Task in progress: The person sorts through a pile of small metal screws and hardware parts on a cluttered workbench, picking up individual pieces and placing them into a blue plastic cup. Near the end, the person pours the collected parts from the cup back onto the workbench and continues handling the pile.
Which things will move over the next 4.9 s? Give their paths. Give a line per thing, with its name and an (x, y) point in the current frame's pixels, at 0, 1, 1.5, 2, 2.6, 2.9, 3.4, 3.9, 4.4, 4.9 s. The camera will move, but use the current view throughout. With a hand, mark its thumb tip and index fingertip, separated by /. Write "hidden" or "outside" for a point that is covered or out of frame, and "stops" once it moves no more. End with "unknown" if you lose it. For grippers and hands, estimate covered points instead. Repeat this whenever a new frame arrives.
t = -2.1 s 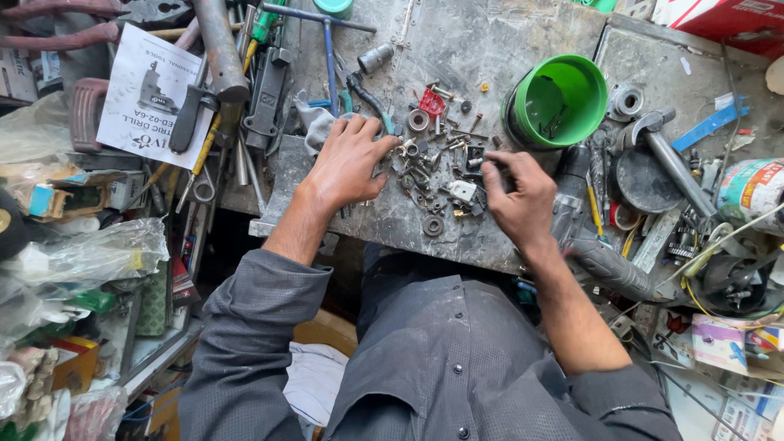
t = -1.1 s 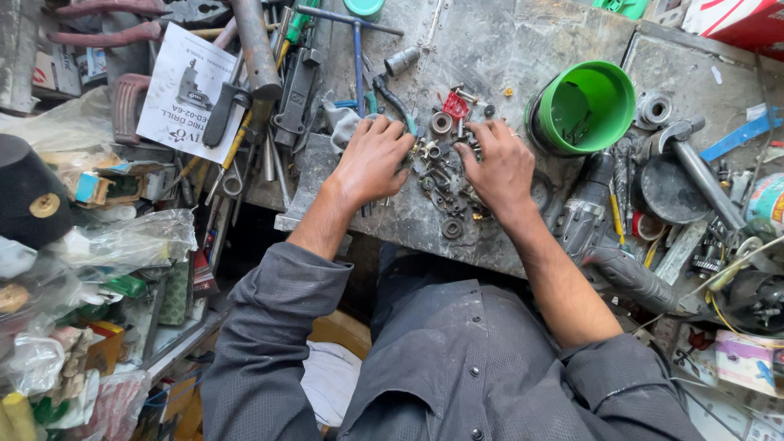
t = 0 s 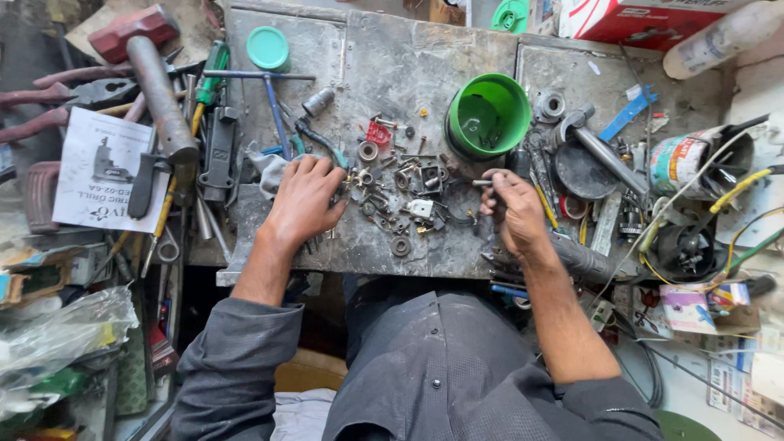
short metal pin: (483, 183) (578, 207) hidden hidden hidden hidden hidden hidden hidden hidden
small metal cylinder sleeve: hidden hidden hidden (396, 210) (521, 191) (527, 195) (539, 201) (484, 237) (492, 231) (585, 216)
right hand: (497, 173)/(485, 174) (561, 192)/(568, 192) (422, 206)/(424, 197) (394, 218)/(395, 208) (506, 184)/(508, 175) (560, 210)/(550, 183) (533, 217)/(540, 186) (479, 255)/(491, 221) (484, 240)/(495, 224) (588, 213)/(590, 208)

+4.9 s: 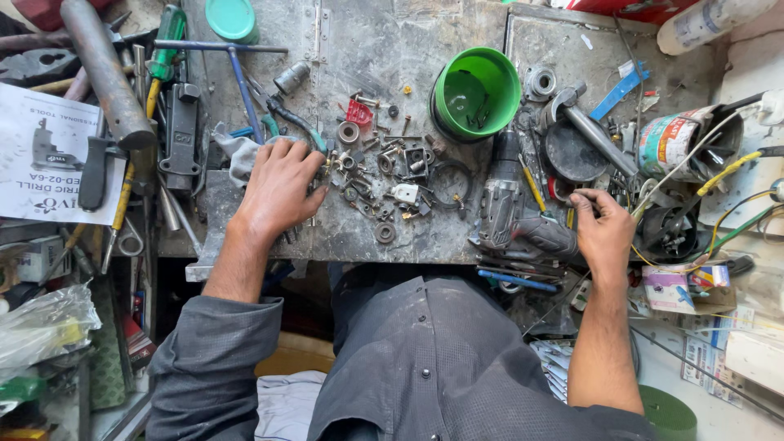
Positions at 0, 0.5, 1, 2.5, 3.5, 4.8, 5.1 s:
right hand: (576, 196)/(579, 191) (564, 210)/(572, 191) (563, 203)/(576, 191) (388, 163)/(398, 158) (390, 185)/(398, 176) (374, 152)/(398, 141) (372, 154)/(388, 138)

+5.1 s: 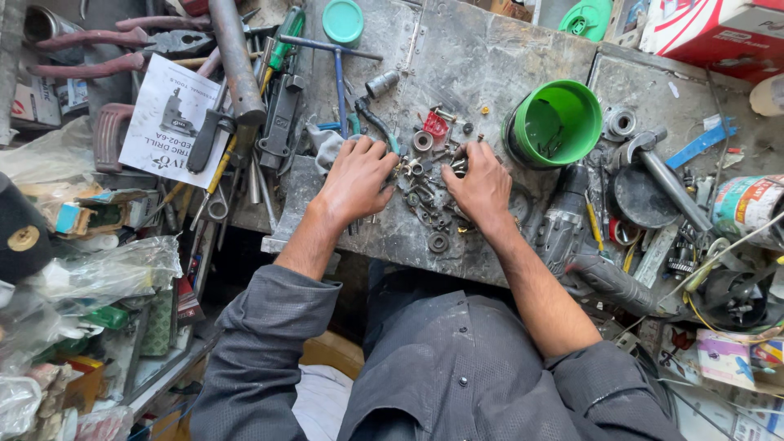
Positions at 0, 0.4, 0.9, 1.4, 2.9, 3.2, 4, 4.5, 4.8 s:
handful of dark screws: hidden (490, 158) (487, 161) (483, 163) (500, 175) hidden hidden hidden hidden
right hand: (442, 165)/(460, 153) (466, 149)/(473, 151) (461, 145)/(468, 133) (463, 156)/(473, 153) (514, 142)/(498, 148) (498, 147)/(484, 141) (439, 152)/(442, 150) (466, 148)/(469, 140) (435, 154)/(446, 148)

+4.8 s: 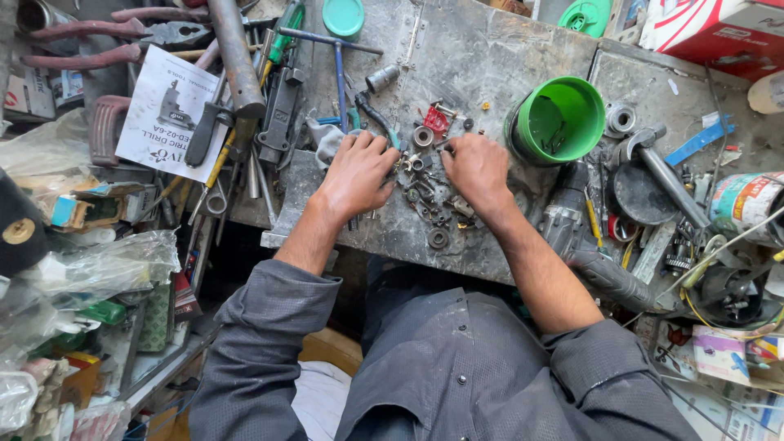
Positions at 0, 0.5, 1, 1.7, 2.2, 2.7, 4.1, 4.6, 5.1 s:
handful of dark screws: hidden hidden hidden (478, 178) (476, 189) (462, 198) hidden hidden hidden
left hand: (391, 185)/(391, 160) (391, 185)/(389, 160) (391, 187)/(388, 163) (406, 178)/(407, 144) (381, 91)/(381, 74) (388, 280)/(385, 268) outside unknown
right hand: (436, 149)/(447, 144) (470, 133)/(463, 137) (460, 156)/(452, 152) (489, 161)/(463, 153) (486, 170)/(459, 164) (466, 165)/(452, 161) unknown

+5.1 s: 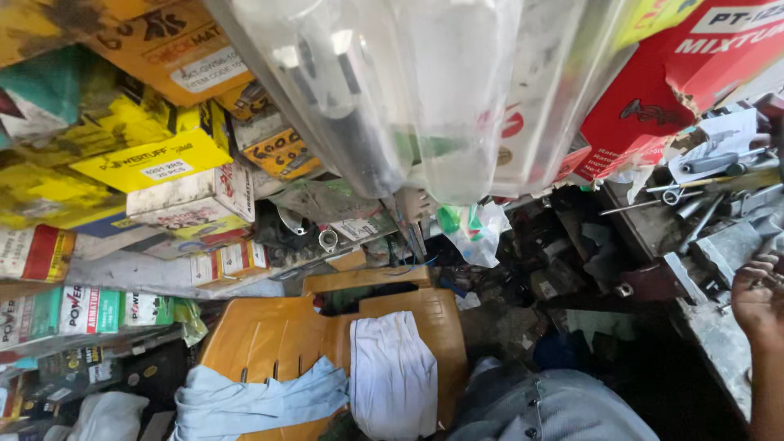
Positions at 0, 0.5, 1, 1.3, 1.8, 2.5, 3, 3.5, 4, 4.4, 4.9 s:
small white and green cardboard box: hidden hidden (716, 358) (760, 357) (754, 361) (746, 356) (750, 354) (760, 359) (755, 368) (728, 372) (763, 378)
handful of dark screws: hidden (776, 280) outside hidden hidden hidden hidden hidden hidden hidden hidden
right hand: (783, 235)/outside outside outside outside outside/(769, 369) outside outside outside outside outside outside

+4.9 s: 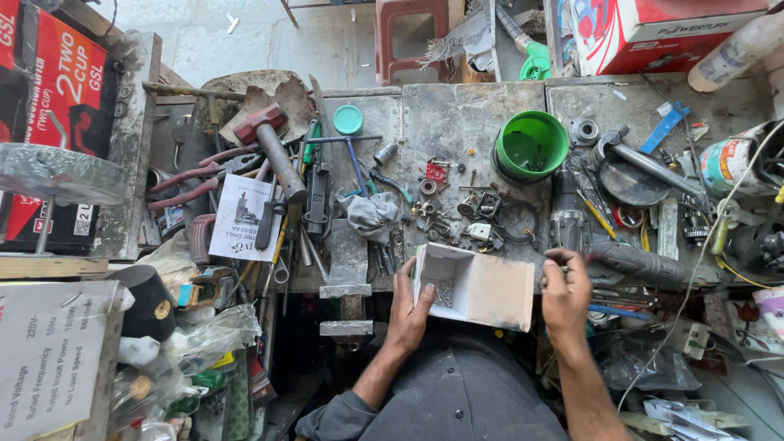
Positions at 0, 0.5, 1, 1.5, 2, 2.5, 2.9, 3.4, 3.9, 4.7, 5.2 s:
small white and green cardboard box: (458, 285) (467, 288) (444, 249) (434, 98) (449, 102) stops
handful of dark screws: hidden (466, 276) (428, 244) (419, 113) (439, 113) stops
long silver bolt: hidden hidden hidden hidden hidden hidden hidden hidden (475, 176) (467, 193) (466, 118)
left hand: (431, 288)/(414, 257) (433, 288)/(423, 258) (401, 250)/(396, 229) (406, 103)/(379, 104) (432, 98)/(399, 90) (445, 164)/(442, 163) (441, 162)/(436, 162) (448, 113)/(438, 104) (351, 127)/(344, 124) (363, 132)/(352, 118) (365, 140)/(352, 131)
right hand: (546, 259)/(542, 252) (489, 265)/(459, 269) (590, 263)/(577, 259) (552, 258)/(542, 257) (553, 267)/(545, 264) (548, 259)/(540, 258) (558, 235)/(551, 235) (542, 222)/(536, 221) (480, 186)/(483, 174) (474, 194)/(481, 181) (463, 129)/(465, 118)

